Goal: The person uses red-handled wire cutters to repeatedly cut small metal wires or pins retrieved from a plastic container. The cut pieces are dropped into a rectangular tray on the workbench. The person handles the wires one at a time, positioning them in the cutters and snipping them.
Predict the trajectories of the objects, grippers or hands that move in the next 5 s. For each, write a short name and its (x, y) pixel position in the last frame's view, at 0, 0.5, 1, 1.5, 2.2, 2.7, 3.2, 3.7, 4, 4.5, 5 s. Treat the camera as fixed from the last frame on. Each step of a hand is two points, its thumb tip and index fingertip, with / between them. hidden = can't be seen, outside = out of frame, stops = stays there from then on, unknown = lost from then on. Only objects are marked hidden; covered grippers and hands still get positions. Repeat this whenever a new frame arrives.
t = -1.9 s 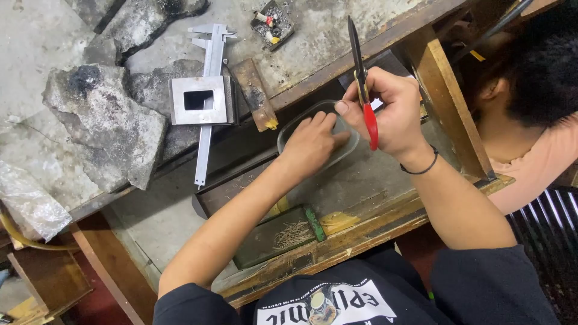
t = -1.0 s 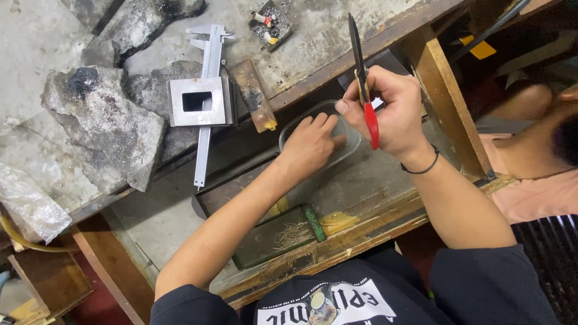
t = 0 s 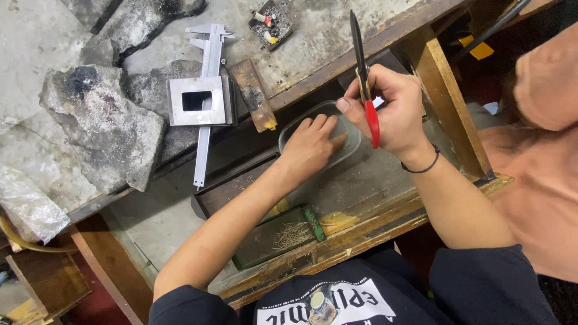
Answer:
red and yellow handled cutters: (363, 79) (362, 80) (363, 80) (365, 79) (360, 81) (361, 80) (339, 121) (350, 125) (347, 117) (321, 154) (324, 155)
small bunch of thin metal wires: hidden hidden hidden hidden hidden hidden (304, 147) (311, 126) (322, 130) (309, 127) (309, 127)
left hand: (332, 145)/(340, 139) (324, 160)/(332, 148) (325, 154)/(322, 150) (318, 149)/(321, 150) (318, 149)/(321, 148) (319, 146)/(323, 143) (319, 141)/(322, 135) (311, 132)/(314, 127) (322, 135)/(324, 129) (309, 134)/(315, 129) (308, 135)/(315, 130)
right hand: (340, 98)/(348, 97) (338, 98)/(347, 98) (339, 99)/(348, 99) (341, 96)/(350, 96) (337, 99)/(346, 98) (338, 98)/(348, 99) (332, 149)/(351, 139) (332, 141)/(342, 135) (328, 142)/(338, 134) (339, 156)/(332, 145) (326, 148)/(325, 144)

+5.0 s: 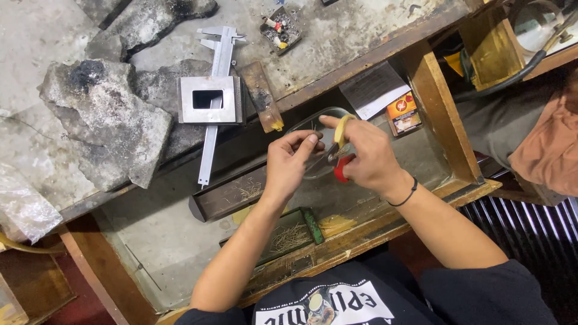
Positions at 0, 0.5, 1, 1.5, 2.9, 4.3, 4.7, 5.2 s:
red and yellow handled cutters: (331, 156) (328, 169) (326, 173) (328, 171) (328, 175) (251, 167) (244, 166) (273, 164)
small bunch of thin metal wires: (315, 130) (320, 138) (320, 144) (320, 142) (322, 144) (232, 203) (226, 200) (209, 194)
left hand: (314, 137)/(321, 133) (320, 140)/(327, 138) (320, 146)/(326, 151) (320, 143)/(327, 139) (321, 146)/(330, 142) (232, 209)/(231, 207) (227, 204)/(227, 202) (210, 199)/(208, 205)
right hand: (333, 150)/(333, 146) (313, 152)/(327, 151) (312, 156)/(327, 155) (313, 156)/(326, 153) (313, 154)/(325, 155) (234, 195)/(240, 185) (226, 194)/(234, 184) (255, 189)/(263, 180)

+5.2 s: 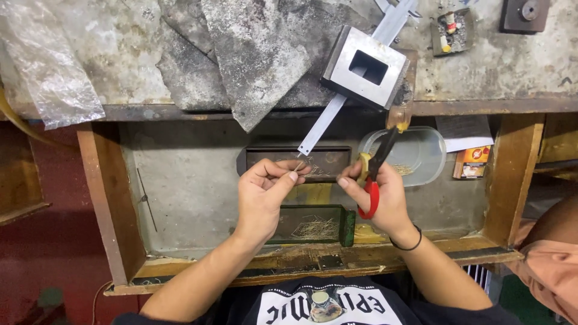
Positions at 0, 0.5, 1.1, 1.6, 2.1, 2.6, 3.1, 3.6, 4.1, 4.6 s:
red and yellow handled cutters: (375, 165) (371, 166) (369, 167) (369, 167) (354, 173) (355, 177) (351, 179) (338, 183) (331, 181) (329, 179)
right hand: (341, 180)/(353, 176) (341, 180)/(352, 175) (341, 180)/(352, 175) (340, 181)/(352, 176) (342, 184)/(356, 177) (346, 194)/(362, 184) (346, 198)/(360, 190) (343, 215)/(350, 207) (333, 208)/(341, 202) (330, 208)/(342, 199)

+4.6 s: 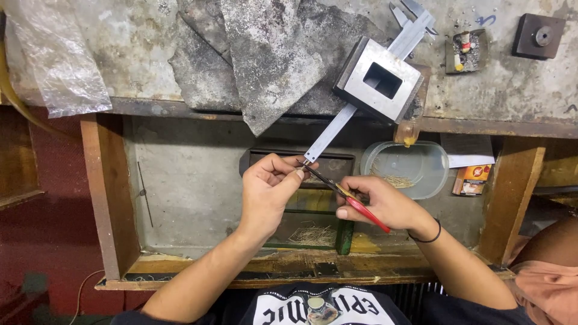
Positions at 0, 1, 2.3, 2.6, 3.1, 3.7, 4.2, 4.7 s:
red and yellow handled cutters: (333, 186) (332, 186) (319, 203) (321, 201) (331, 199) (369, 252) (373, 258) (364, 268)
small bunch of thin metal wires: (305, 165) (304, 166) (291, 185) (299, 192) (291, 197) (347, 217) (354, 220) (343, 224)
left hand: (304, 171)/(299, 173) (303, 173)/(299, 174) (293, 187)/(287, 190) (298, 196)/(295, 198) (289, 203)/(286, 203) (343, 220)/(338, 225) (351, 221)/(347, 224) (343, 228)/(342, 225)
right hand: (334, 214)/(345, 207) (330, 212)/(344, 211) (323, 224)/(337, 226) (324, 222)/(343, 226) (337, 221)/(351, 226) (346, 233)/(363, 236) (351, 227)/(367, 239) (344, 232)/(356, 244)

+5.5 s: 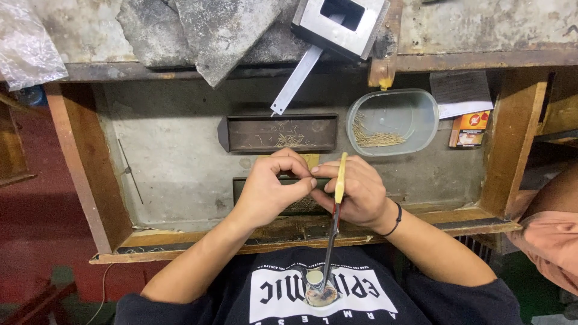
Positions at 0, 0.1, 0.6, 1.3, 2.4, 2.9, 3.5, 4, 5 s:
red and yellow handled cutters: (335, 221) (338, 221) (341, 217) (404, 183) (452, 80) (463, 78) (439, 91) (411, 94) (402, 93)
small bunch of thin metal wires: (312, 178) (313, 178) (312, 176) (312, 197) hidden hidden hidden hidden hidden
left hand: (314, 180)/(312, 182) (316, 182)/(312, 182) (312, 178)/(311, 177) (307, 203)/(306, 202) (384, 125)/(397, 118) (384, 133)/(381, 137) (400, 133)/(408, 129) (400, 124)/(404, 116) (402, 122)/(405, 113)
right hand: (310, 187)/(325, 190) (313, 186)/(327, 191) (314, 187)/(334, 187) (363, 152)/(388, 153) (486, 102)/(503, 88) (494, 105)/(513, 96) (468, 107)/(479, 111) (433, 126)/(433, 101) (424, 123)/(421, 102)

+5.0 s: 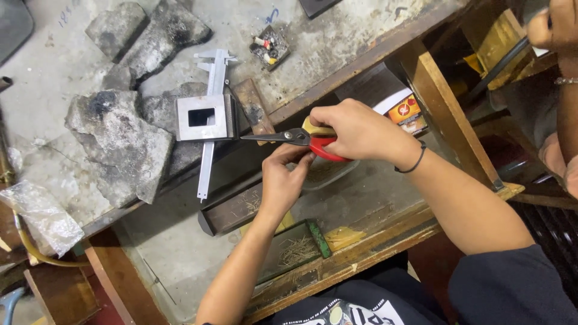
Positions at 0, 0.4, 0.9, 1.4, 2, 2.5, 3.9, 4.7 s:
red and yellow handled cutters: (294, 136) (293, 138) (291, 143) (293, 142) (293, 126) (296, 119) (296, 153) (289, 164)
left hand: (312, 155)/(312, 146) (315, 155)/(314, 149) (312, 157)/(314, 154) (305, 147)/(308, 143) (303, 146)/(300, 137) (302, 147)/(299, 134) (295, 149)/(303, 149) (288, 143)/(294, 136)
right hand: (326, 148)/(315, 133) (326, 149)/(314, 133) (323, 153)/(312, 136) (322, 155)/(314, 142) (308, 151)/(314, 139) (309, 146)/(312, 130) (300, 150)/(302, 143) (308, 154)/(291, 144)

